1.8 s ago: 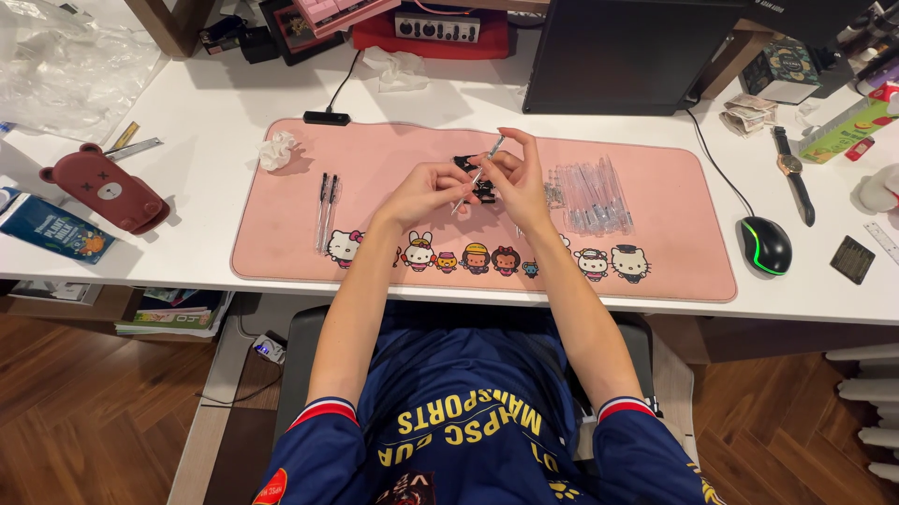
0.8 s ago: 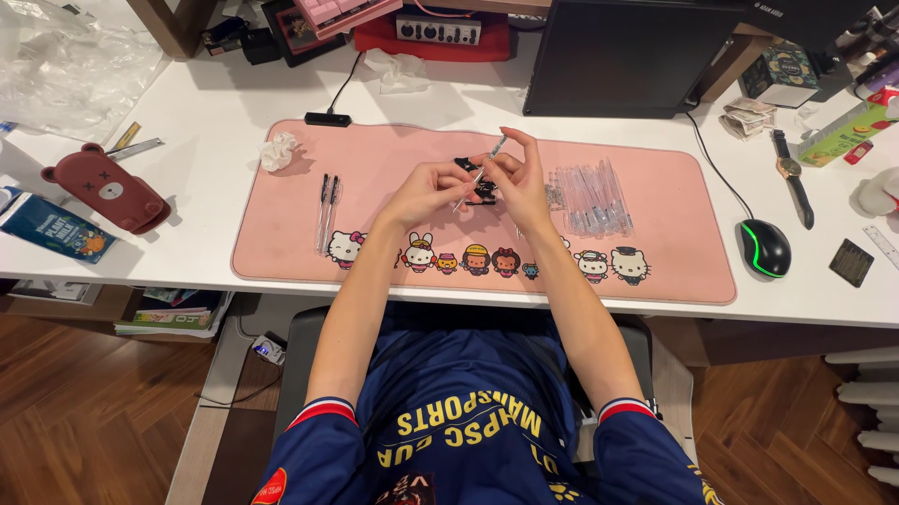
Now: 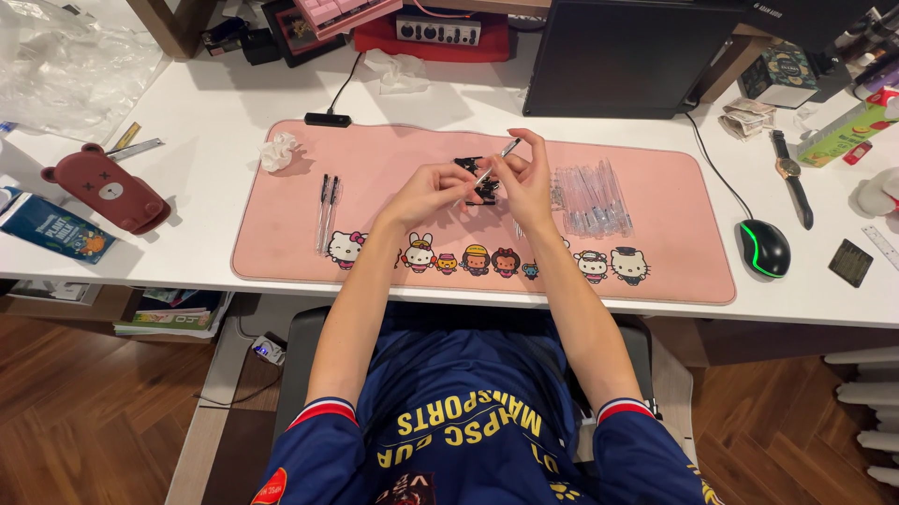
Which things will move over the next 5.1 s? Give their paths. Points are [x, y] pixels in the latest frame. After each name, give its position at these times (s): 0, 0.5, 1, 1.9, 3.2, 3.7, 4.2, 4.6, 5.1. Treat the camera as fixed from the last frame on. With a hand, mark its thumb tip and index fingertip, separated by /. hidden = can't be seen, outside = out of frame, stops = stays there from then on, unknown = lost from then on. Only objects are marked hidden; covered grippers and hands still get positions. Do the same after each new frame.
clear pen with black cap: [487, 173] [458, 147] [454, 151] [465, 170] [447, 153] [455, 158] [466, 162] [494, 164] [492, 170]
left hand: [475, 189]/[480, 184] [434, 141]/[435, 135] [433, 143]/[439, 137] [473, 169]/[477, 159] [447, 150]/[451, 147] [462, 163]/[467, 157] [462, 162]/[464, 149] [478, 190]/[478, 177] [476, 199]/[479, 183]
right hand: [494, 157]/[511, 130] [511, 149]/[487, 141] [504, 158]/[485, 150] [460, 189]/[462, 192] [478, 173]/[471, 176] [463, 188]/[463, 195] [487, 167]/[484, 164] [508, 149]/[507, 148] [522, 143]/[515, 142]

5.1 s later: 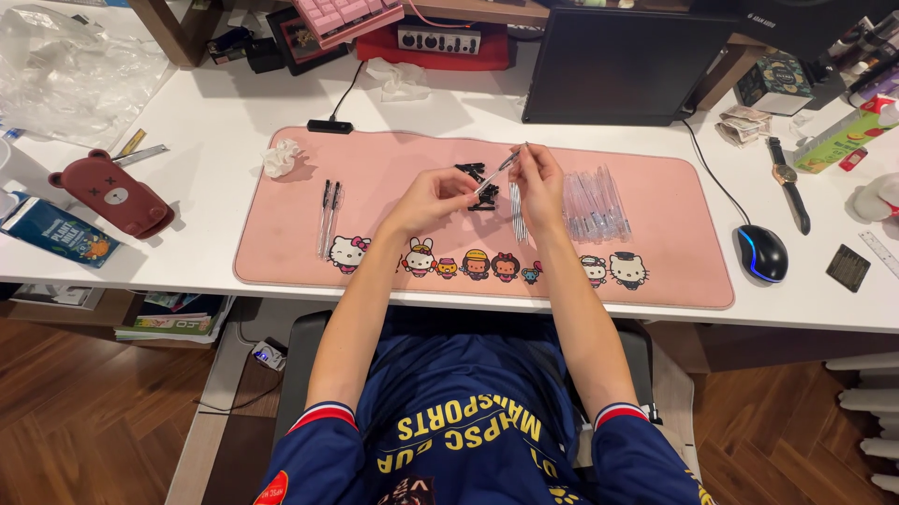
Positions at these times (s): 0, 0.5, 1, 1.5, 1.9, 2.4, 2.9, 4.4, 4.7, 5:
clear pen with black cap: [493, 175] [492, 178] [496, 178] [496, 177] [496, 177] [496, 179] [498, 176] [314, 209] stops
left hand: [477, 204]/[480, 188] [479, 203]/[480, 186] [478, 206]/[480, 189] [478, 204]/[482, 191] [477, 206]/[483, 192] [477, 208]/[483, 192] [478, 204]/[483, 191] [316, 221]/[303, 222] [412, 204]/[415, 203] [473, 227]/[472, 230]
right hand: [522, 149]/[515, 148] [525, 149]/[520, 147] [531, 146]/[523, 149] [531, 146]/[522, 145] [530, 146]/[520, 141] [528, 148]/[519, 143] [529, 147]/[521, 141] [545, 144]/[528, 143] [511, 189]/[505, 187] [619, 186]/[625, 184]

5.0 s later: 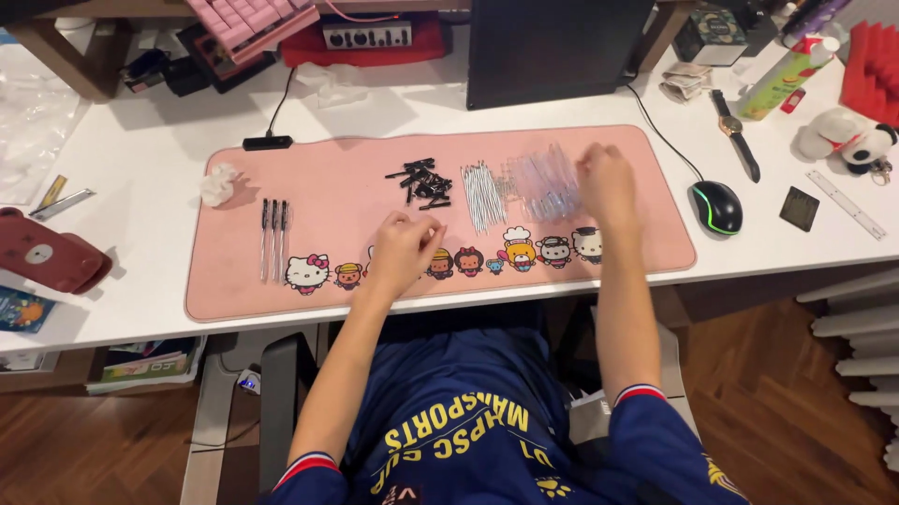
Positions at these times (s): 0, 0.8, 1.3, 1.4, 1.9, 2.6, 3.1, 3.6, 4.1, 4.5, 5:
clear empty pen barrel: hidden hidden [593, 179] [593, 177] [597, 164] [439, 141] [413, 162] [412, 164] [426, 151] stops
crumpled white tissue: [219, 184] [219, 184] [219, 184] [219, 184] [219, 184] [219, 184] [219, 184] [219, 184] [219, 184] [228, 176] [378, 147]
left hand: [439, 231]/[439, 234] [443, 234]/[442, 238] [442, 233]/[440, 238] [442, 233]/[440, 238] [441, 233]/[439, 239] [432, 156]/[437, 139] [417, 161]/[421, 157] [425, 170]/[425, 159] [352, 165]/[349, 164] [240, 192]/[214, 185] [386, 156]/[374, 140]
right hand: [582, 165]/[587, 163] [590, 182]/[604, 187] [599, 186]/[608, 188] [599, 187]/[607, 191] [609, 175]/[619, 170] [455, 146]/[463, 135] [433, 169]/[431, 161] [430, 174]/[430, 164] [439, 165]/[439, 157] stops

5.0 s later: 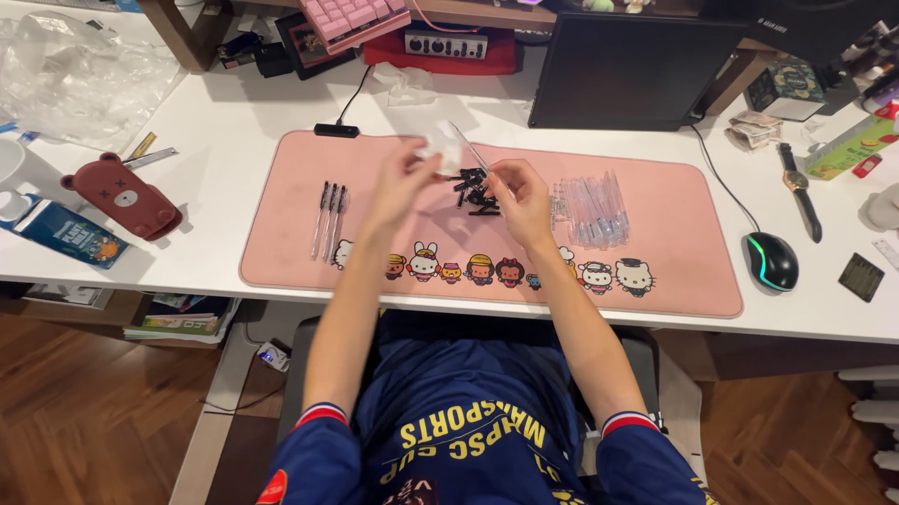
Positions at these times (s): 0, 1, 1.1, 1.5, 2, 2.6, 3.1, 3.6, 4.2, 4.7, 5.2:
clear empty pen barrel: [476, 156] [471, 160] [471, 161] [472, 171] [476, 153] [494, 186] [494, 188] [499, 187] [506, 186] [523, 175] [524, 174]
crumpled white tissue: [442, 146] [471, 151] [465, 150] [452, 143] [481, 151] [494, 191] [493, 190] [497, 190] [493, 205] stops
left hand: [440, 157]/[430, 141] [469, 156]/[474, 149] [461, 154]/[465, 150] [445, 139]/[450, 136] [482, 158]/[482, 152] [497, 203]/[496, 195] [492, 202]/[492, 191] [490, 203]/[489, 194] [494, 214]/[490, 206] [488, 219]/[486, 208] [484, 219]/[486, 211]
right hand: [490, 176]/[490, 167] [485, 176]/[484, 172] [484, 176]/[483, 175] [483, 179]/[482, 179] [490, 177]/[490, 173] [502, 167]/[498, 173] [503, 165]/[501, 167] [510, 163]/[510, 168] [524, 157]/[514, 163] [540, 151]/[529, 158] [543, 151]/[531, 157]

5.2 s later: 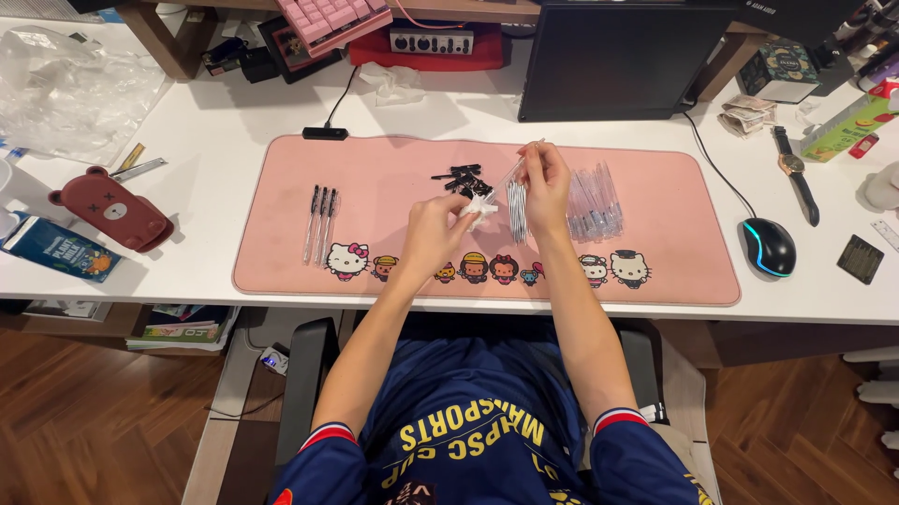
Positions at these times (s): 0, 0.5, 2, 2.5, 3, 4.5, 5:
clear empty pen barrel: [514, 170] [516, 172] [489, 192] [431, 145] [432, 150] [424, 147] [431, 149]
crumpled white tissue: [480, 208] [485, 214] [269, 179] stops
left hand: [475, 217]/[477, 209] [480, 221]/[482, 214] [481, 200]/[487, 195] [433, 154]/[441, 157] [428, 157]/[437, 161] [422, 154]/[433, 158] [430, 156]/[440, 158]
right hand: [532, 146]/[520, 152] [535, 145]/[524, 153] [503, 159]/[498, 161] [560, 146]/[554, 148] [547, 197]/[552, 195] [574, 183]/[570, 186] [538, 172]/[538, 160]

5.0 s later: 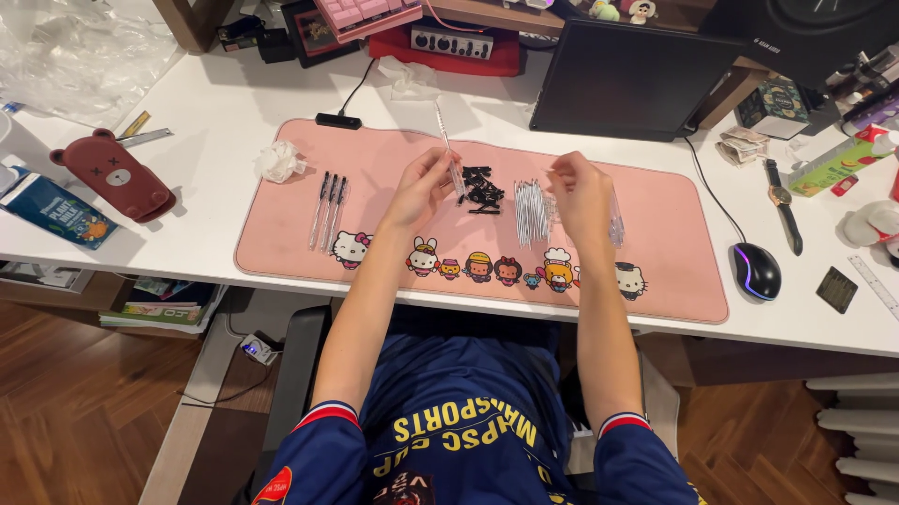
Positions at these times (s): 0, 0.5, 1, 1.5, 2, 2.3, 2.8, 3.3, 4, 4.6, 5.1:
clear empty pen barrel: [449, 147] [449, 157] [460, 165] [460, 166] [467, 172] [463, 169] [467, 166] [486, 174] [507, 190] stops
small clear pen tip: [549, 173] [505, 173] [519, 171] [515, 173] [510, 172] [509, 170] [509, 162] [530, 169] [535, 162] [528, 163] [526, 164]
left hand: [448, 154]/[457, 157] [458, 157]/[454, 150] [470, 165]/[466, 159] [470, 166]/[467, 161] [479, 174]/[474, 167] [475, 171]/[472, 166] [472, 167]/[469, 165] [482, 176]/[489, 170] [491, 206]/[497, 190] [496, 204]/[503, 198] [496, 209]/[503, 202]
right hand: [550, 180]/[552, 168] [509, 174]/[506, 169] [524, 170]/[522, 169] [519, 172]/[519, 171] [512, 173]/[510, 169] [514, 174]/[508, 165] [503, 184]/[512, 156] [533, 168]/[537, 159] [534, 168]/[541, 160] [525, 170]/[532, 157] [522, 172]/[529, 157]

